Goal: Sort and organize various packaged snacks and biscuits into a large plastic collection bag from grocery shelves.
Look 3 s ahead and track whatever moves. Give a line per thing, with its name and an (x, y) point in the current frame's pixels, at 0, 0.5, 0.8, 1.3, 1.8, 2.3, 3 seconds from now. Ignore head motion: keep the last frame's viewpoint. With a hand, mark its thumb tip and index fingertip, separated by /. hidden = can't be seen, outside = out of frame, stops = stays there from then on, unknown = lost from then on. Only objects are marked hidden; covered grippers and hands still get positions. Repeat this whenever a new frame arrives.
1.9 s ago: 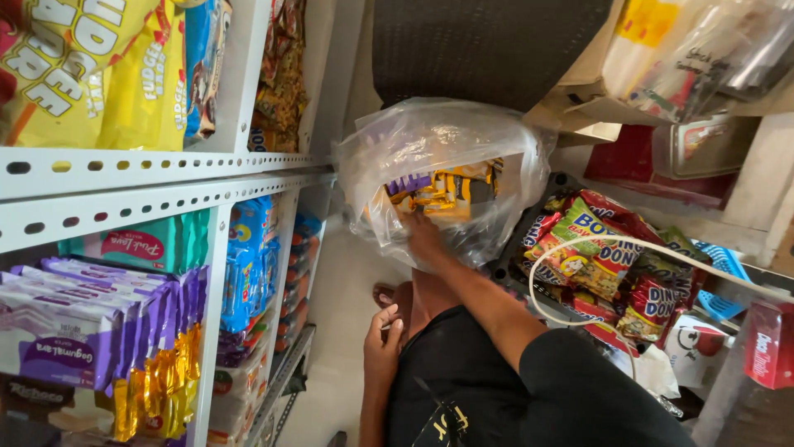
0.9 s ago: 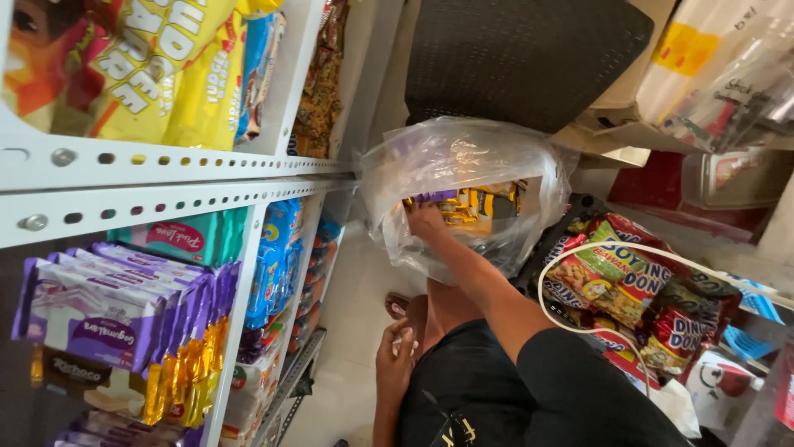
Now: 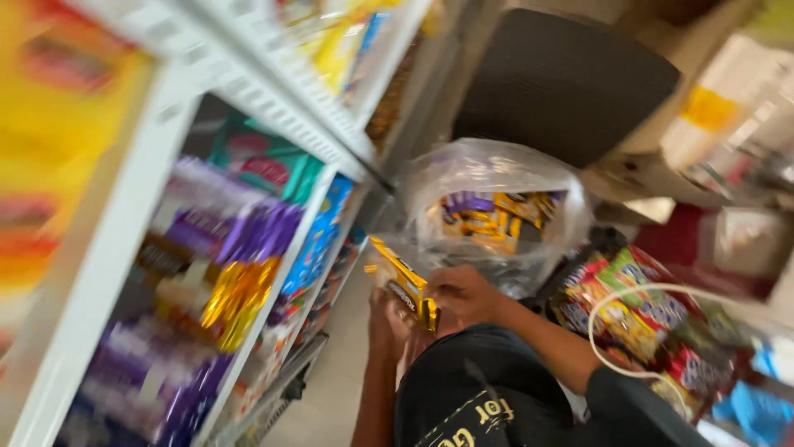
gold Richoco wafer pack: (403, 283) (333, 338) (319, 351) (301, 352) (301, 360) (341, 369) (226, 294)
left hand: (379, 287)/(390, 274) (317, 349)/(310, 332) (284, 383)/(278, 360) (239, 386)/(252, 374) (239, 383)/(251, 371) (322, 392)/(322, 374) (177, 308)/(168, 301)
right hand: (434, 297)/(430, 292) (392, 319)/(370, 296) (373, 330)/(365, 314) (354, 309)/(358, 311) (353, 346)/(343, 323) (346, 304)/(349, 300) (370, 326)/(364, 316)

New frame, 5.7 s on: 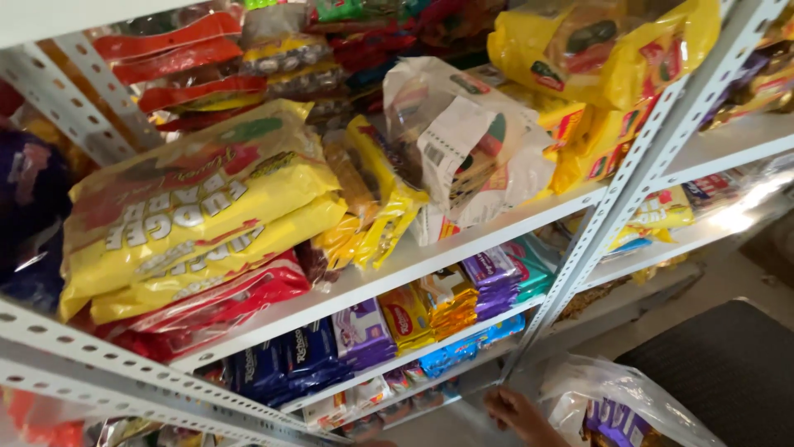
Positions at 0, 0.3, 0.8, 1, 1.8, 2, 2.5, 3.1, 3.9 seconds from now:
large clear plastic bag of snacks: (617, 407) (617, 407) (617, 407) (642, 411) (581, 436) (587, 419) (598, 407) (577, 402) (557, 410)
right hand: (488, 403)/(487, 404) (490, 422)/(495, 420) outside (493, 429)/(494, 435) outside outside (474, 431)/(505, 406) (474, 421)/(475, 420) (490, 407)/(493, 397)

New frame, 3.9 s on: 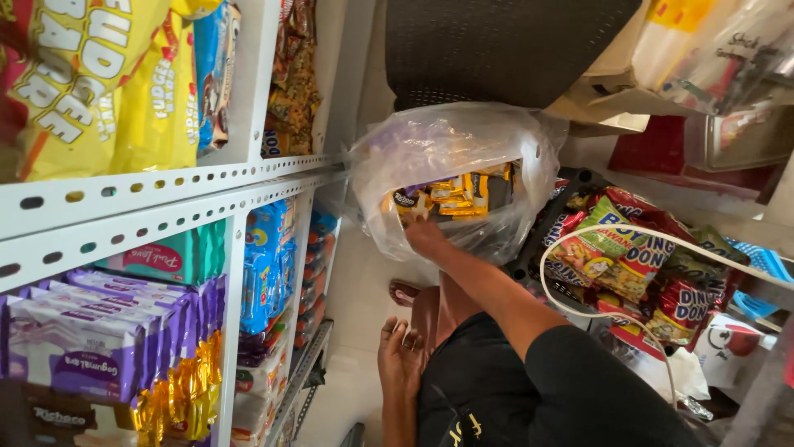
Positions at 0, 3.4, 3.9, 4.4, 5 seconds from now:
gold Richoco wafer pack: (413, 205) (418, 197) (395, 221) outside outside
right hand: (412, 231)/(407, 218) (413, 219)/(409, 214) (406, 211)/(381, 189) (365, 438)/outside outside

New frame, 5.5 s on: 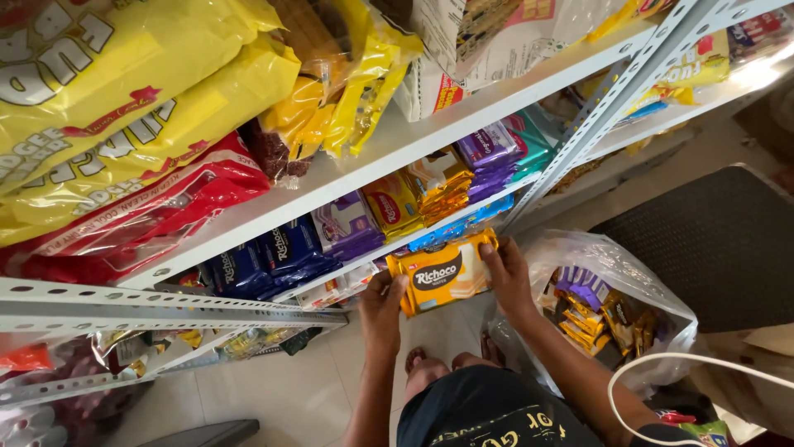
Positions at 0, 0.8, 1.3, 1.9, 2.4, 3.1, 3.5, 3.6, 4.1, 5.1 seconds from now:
gold Richoco wafer pack: (444, 273) (459, 267) (452, 245) (430, 185) (430, 172) (439, 168) (438, 168) (440, 167) (429, 146) (429, 146)
large clear plastic bag of snacks: (595, 317) (595, 317) (595, 317) (595, 317) (595, 317) (595, 317) (595, 317) (595, 317) (595, 317) (582, 295)
left hand: (398, 277)/(401, 272) (404, 248)/(411, 244) (400, 230)/(403, 229) (380, 159)/(371, 155) (384, 141)/(374, 134) (395, 135)/(387, 126) (398, 146)/(391, 142) (405, 144)/(399, 143) (440, 140)/(425, 136) (524, 341)/(532, 340)
right hand: (487, 246)/(484, 249) (515, 236)/(502, 247) (496, 254)/(489, 260) (480, 279)/(472, 281) (470, 288)/(464, 289) (472, 290)/(468, 293) (468, 293)/(465, 297) (467, 295)/(464, 298) (466, 297)/(463, 298) (511, 334)/(512, 331)

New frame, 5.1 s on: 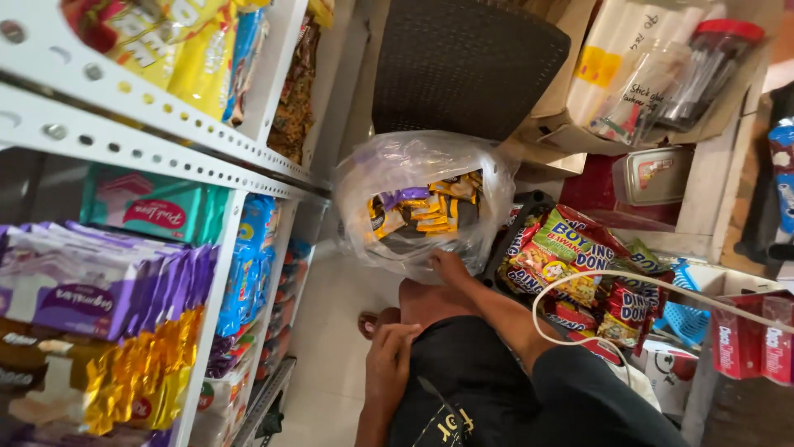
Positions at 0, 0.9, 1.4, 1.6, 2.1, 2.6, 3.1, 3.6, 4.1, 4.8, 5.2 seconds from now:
gold Richoco wafer pack: hidden (453, 203) (451, 205) (435, 207) (335, 310) (284, 417) outside (311, 438) (321, 446) (345, 424) (344, 436)
large clear plastic bag of snacks: (424, 202) (420, 412) stops
left hand: (408, 335)/(412, 326) (404, 320)/(408, 310) (402, 315)/(404, 308) (405, 318)/(408, 309) (394, 329)/(318, 318) (300, 434)/(292, 399) outside outside outside outside outside
right hand: (430, 261)/(429, 257) (430, 206)/(423, 192) (435, 213)/(434, 189) (433, 236)/(432, 217) (380, 357)/(365, 333) outside (335, 433)/(311, 412) (330, 376)/(331, 369) (321, 387)/(328, 385) (334, 356)/(342, 365) (325, 356)/(334, 360)

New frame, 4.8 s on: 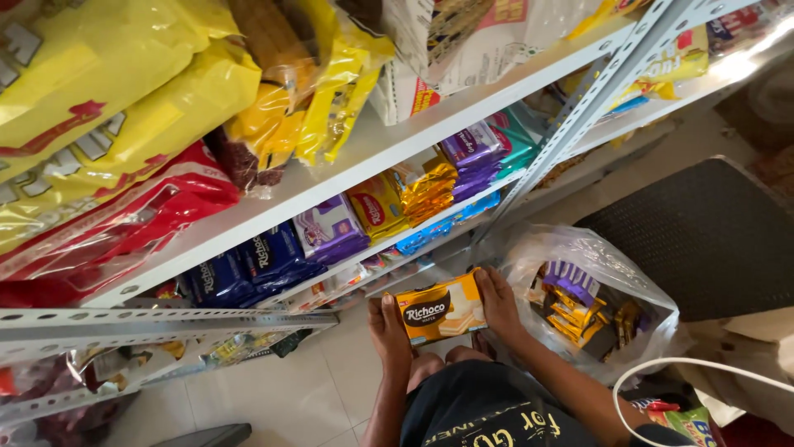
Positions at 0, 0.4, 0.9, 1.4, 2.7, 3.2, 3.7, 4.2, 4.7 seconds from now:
gold Richoco wafer pack: (440, 310) (439, 313) (440, 291) (426, 276) (401, 179) (400, 186) (405, 186) stops
left hand: (385, 298)/(392, 311) (398, 303)/(393, 291) (427, 301)/(424, 288) (413, 286)/(408, 280) (361, 155)/(360, 154) (360, 159)/(358, 153) (368, 166)/(361, 159) (377, 172)/(367, 162) (381, 169)/(364, 158)
right hand: (480, 273)/(472, 283) (477, 267)/(470, 276) (497, 265)/(477, 260) (454, 298)/(447, 279) (459, 216)/(460, 195) (430, 183)/(420, 164) (432, 180)/(429, 161) (425, 169)/(424, 152) (429, 170)/(431, 150)

